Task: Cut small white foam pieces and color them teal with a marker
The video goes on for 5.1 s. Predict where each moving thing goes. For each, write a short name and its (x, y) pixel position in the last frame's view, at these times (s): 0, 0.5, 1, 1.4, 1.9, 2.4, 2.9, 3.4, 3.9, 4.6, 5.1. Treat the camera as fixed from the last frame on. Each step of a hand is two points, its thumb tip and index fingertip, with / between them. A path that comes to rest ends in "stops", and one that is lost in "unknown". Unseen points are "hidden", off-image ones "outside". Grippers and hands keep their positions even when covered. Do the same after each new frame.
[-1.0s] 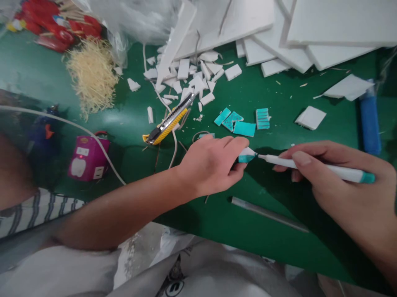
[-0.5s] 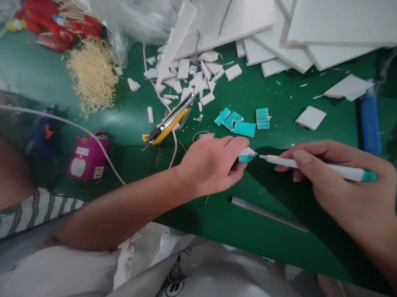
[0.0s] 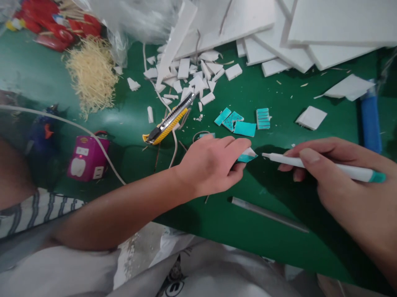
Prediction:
white marker with teal end: (324, 167) (324, 167) (321, 165) (321, 165) (317, 164) (306, 164) (295, 161) (297, 163) (301, 165) (305, 166) (308, 167)
left hand: (235, 160)/(244, 150) (238, 159)/(238, 151) (242, 165)/(243, 145) (246, 164)/(236, 147) (241, 161)/(239, 146) (241, 161)/(235, 148) (239, 161)/(233, 149) (240, 160)/(233, 149) (230, 156)/(237, 147) (235, 158)/(241, 148) (237, 157)/(240, 149)
right hand: (296, 150)/(290, 158) (298, 150)/(290, 156) (292, 152)/(287, 155) (291, 151)/(286, 154) (287, 153)/(285, 155) (278, 159)/(276, 154) (276, 151)/(268, 154) (278, 152)/(270, 159) (281, 152)/(273, 157) (284, 152)/(276, 157) (284, 153)/(276, 159)

